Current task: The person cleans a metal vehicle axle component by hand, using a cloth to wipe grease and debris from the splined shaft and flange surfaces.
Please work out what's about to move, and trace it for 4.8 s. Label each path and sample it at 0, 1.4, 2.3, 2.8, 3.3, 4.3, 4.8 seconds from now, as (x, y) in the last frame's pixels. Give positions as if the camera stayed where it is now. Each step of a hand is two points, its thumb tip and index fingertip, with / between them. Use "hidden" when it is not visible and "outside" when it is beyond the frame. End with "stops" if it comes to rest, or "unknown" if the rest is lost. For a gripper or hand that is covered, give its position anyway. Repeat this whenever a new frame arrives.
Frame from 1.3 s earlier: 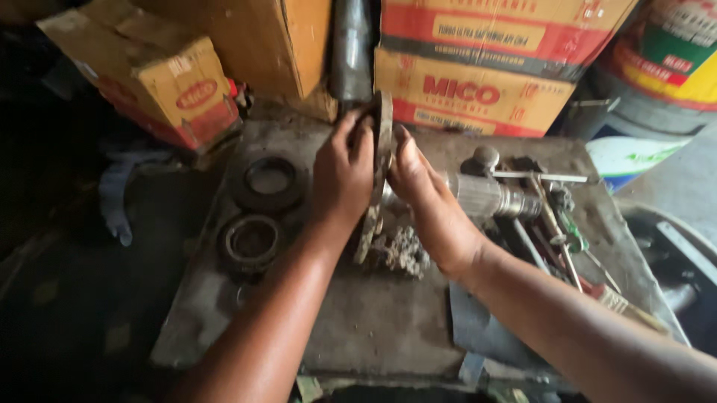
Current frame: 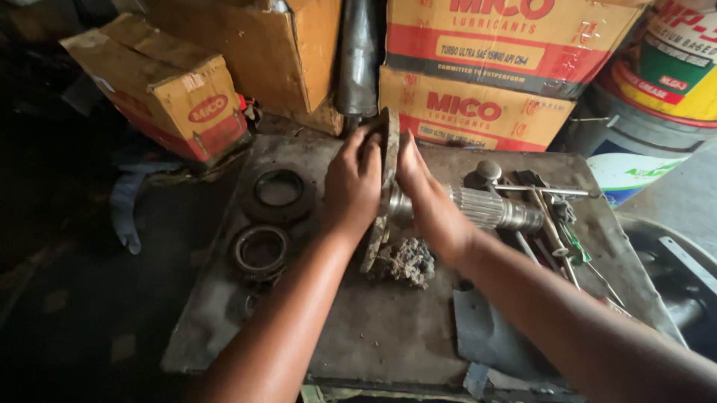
right hand: (412, 154)/(400, 139) (416, 152)/(402, 143) (396, 195)/(405, 154) (393, 217)/(399, 165) (385, 229)/(397, 161) (392, 234)/(398, 173) (388, 230)/(399, 174)

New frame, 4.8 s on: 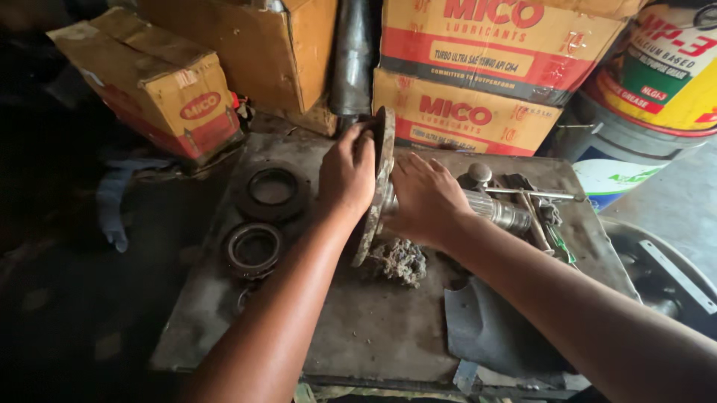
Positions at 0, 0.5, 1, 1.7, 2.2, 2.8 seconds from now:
right hand: (382, 224)/(394, 170) (386, 221)/(395, 161) (395, 218)/(397, 160) (392, 227)/(397, 171) (398, 240)/(395, 173) (390, 222)/(396, 161)

